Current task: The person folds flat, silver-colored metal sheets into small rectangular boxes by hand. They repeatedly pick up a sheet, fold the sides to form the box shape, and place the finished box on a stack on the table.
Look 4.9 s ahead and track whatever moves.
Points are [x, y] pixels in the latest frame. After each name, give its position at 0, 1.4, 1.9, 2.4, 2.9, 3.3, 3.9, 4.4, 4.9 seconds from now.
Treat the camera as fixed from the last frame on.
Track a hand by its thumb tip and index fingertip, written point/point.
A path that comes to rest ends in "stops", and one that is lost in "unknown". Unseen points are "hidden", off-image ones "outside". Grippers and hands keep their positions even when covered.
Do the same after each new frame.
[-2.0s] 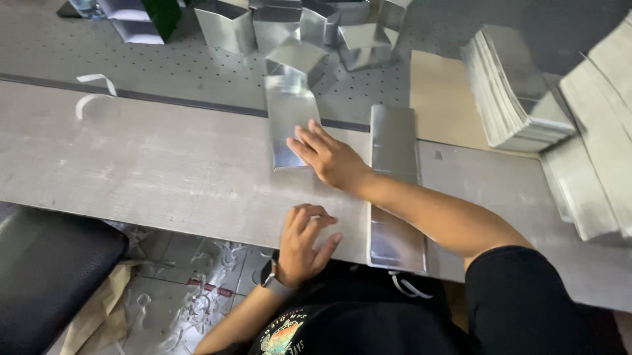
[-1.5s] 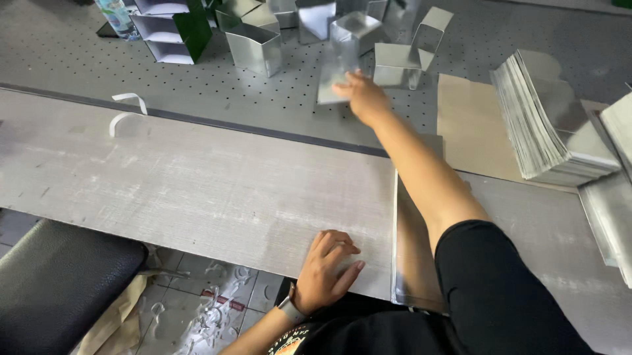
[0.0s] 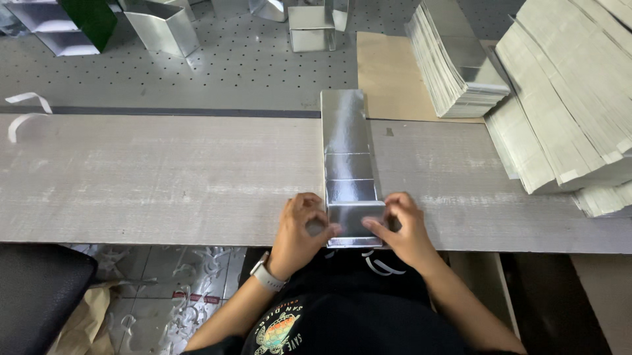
silver sheet folded into a box: [350, 177] [355, 215] [353, 199] [372, 200] [366, 214] [372, 213] [375, 197] [378, 197] [386, 192]
left hand: [339, 229]/[325, 227] [334, 231]/[336, 224] [345, 228]/[324, 219] [328, 238]/[338, 208] [332, 236]/[334, 225] [335, 243]/[333, 227] [344, 192]/[346, 187] [357, 207]/[354, 201] [360, 206]/[349, 178]
right hand: [367, 224]/[385, 223] [378, 241]/[374, 221] [367, 223]/[383, 220] [375, 236]/[381, 228] [372, 238]/[378, 232] [380, 240]/[389, 237] [408, 180]/[409, 167] [387, 205]/[403, 175] [394, 205]/[399, 194]

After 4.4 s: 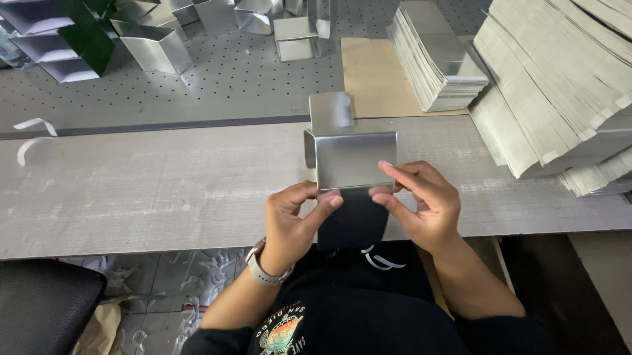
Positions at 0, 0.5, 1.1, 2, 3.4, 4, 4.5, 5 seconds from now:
silver sheet folded into a box: [354, 184] [356, 177] [380, 181] [325, 155] [332, 156] [332, 157] [307, 145] [349, 199]
left hand: [342, 199]/[338, 194] [341, 196]/[327, 170] [313, 267]/[331, 191] [310, 189]/[306, 180] [338, 214]/[347, 216] [342, 211]/[356, 212] [274, 194]/[280, 189] [319, 265]/[292, 146]
right hand: [371, 196]/[382, 165] [378, 195]/[380, 184] [444, 146]/[441, 139] outside [361, 213]/[366, 210] [360, 210]/[358, 211] [418, 219]/[418, 223] [409, 239]/[418, 156]

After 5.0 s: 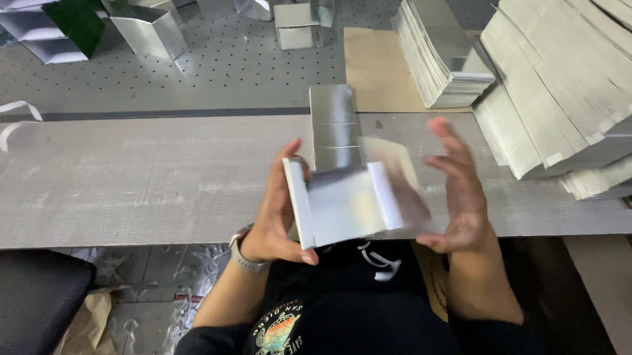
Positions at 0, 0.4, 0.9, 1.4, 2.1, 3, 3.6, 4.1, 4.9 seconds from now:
silver sheet folded into a box: [351, 197] [357, 205] [353, 210] [353, 212] [354, 212] [354, 210] [350, 194] [362, 233] [360, 245]
left hand: [318, 266]/[293, 140] [335, 269]/[311, 149] [345, 274]/[329, 161] [347, 270]/[332, 164] [347, 269]/[331, 168] [347, 262]/[324, 167] [362, 240]/[311, 163] [327, 220]/[335, 190] [331, 213]/[336, 208]
right hand: [413, 241]/[425, 155] [389, 264]/[386, 197] [364, 260]/[363, 203] [363, 258]/[362, 206] [364, 257]/[360, 207] [359, 258]/[351, 205] [349, 239]/[351, 234] [391, 210]/[394, 206] [376, 212]/[374, 209]

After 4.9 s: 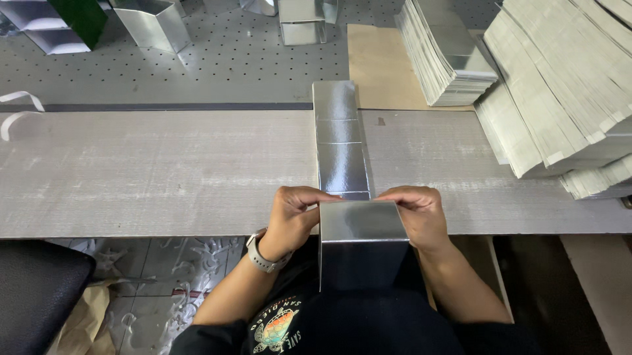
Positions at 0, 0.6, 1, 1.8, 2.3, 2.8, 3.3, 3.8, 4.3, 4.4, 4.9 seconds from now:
silver sheet folded into a box: [362, 240] [362, 194] [364, 182] [382, 221] [312, 7] stops
silver sheet folded into a box: [341, 158] [341, 158] [341, 158] [341, 158] [341, 158] [344, 153] [343, 154] [343, 156] [345, 167] [346, 169] [331, 198]
left hand: [334, 208]/[340, 202] [319, 205]/[328, 165] [331, 199]/[324, 176] [328, 200]/[326, 188] [347, 228]/[344, 212] [347, 236]/[342, 213] [346, 225]/[342, 216] [347, 220]/[341, 217] [339, 226]/[323, 226] [337, 223]/[321, 214] [327, 203]/[330, 194]
right hand: [379, 207]/[377, 204] [405, 201]/[407, 175] [405, 189]/[400, 177] [415, 200]/[408, 200] [424, 124]/[367, 112] [353, 236]/[359, 218] [358, 224]/[359, 219] [357, 241]/[357, 184] [366, 220]/[374, 224] [362, 214]/[379, 207] [384, 275]/[366, 235]

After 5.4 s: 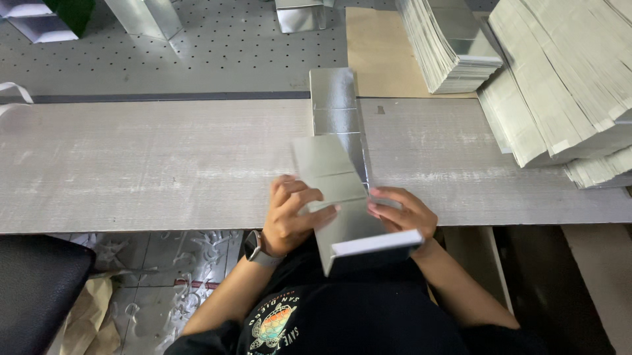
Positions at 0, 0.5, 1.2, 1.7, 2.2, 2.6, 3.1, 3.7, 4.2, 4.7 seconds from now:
silver sheet folded into a box: [341, 205] [346, 196] [358, 181] [356, 171] [343, 157] [356, 153] [302, 143] [269, 145] [273, 147] [278, 146]
left hand: [333, 211]/[335, 211] [322, 207]/[325, 201] [320, 204]/[324, 191] [324, 212]/[324, 198] [336, 195]/[318, 202] [281, 173]/[314, 154] [323, 183]/[332, 181] [358, 206]/[363, 203] [356, 209]/[363, 208] [361, 214]/[369, 214]
right hand: [379, 230]/[367, 202] [366, 211]/[364, 201] [362, 223]/[367, 216] [359, 213]/[366, 201] [357, 191]/[358, 194] [375, 195]/[382, 208] [408, 190]/[409, 184] [371, 203]/[371, 205] [371, 205]/[366, 202] [382, 204]/[384, 209]

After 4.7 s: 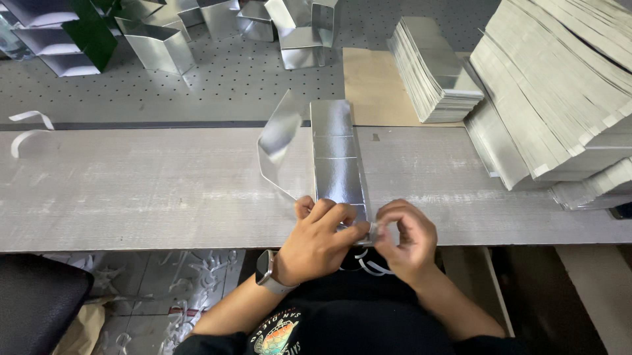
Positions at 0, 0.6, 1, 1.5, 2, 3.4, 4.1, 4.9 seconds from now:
silver sheet folded into a box: [280, 168] [285, 169] [359, 186] [356, 213] [342, 217] [348, 222] [348, 226] [346, 213]
left hand: [356, 230]/[364, 231] [303, 247]/[216, 200] [306, 282]/[249, 158] [319, 283]/[318, 166] [330, 284]/[329, 162] [342, 282]/[345, 173] [341, 281]/[344, 177] [347, 263]/[333, 170]
right hand: [377, 222]/[378, 227] [392, 250]/[385, 255] [422, 234]/[469, 156] [391, 268]/[407, 190] [347, 273]/[352, 213] [351, 270]/[358, 219] [353, 274]/[354, 223] [345, 256]/[345, 212]

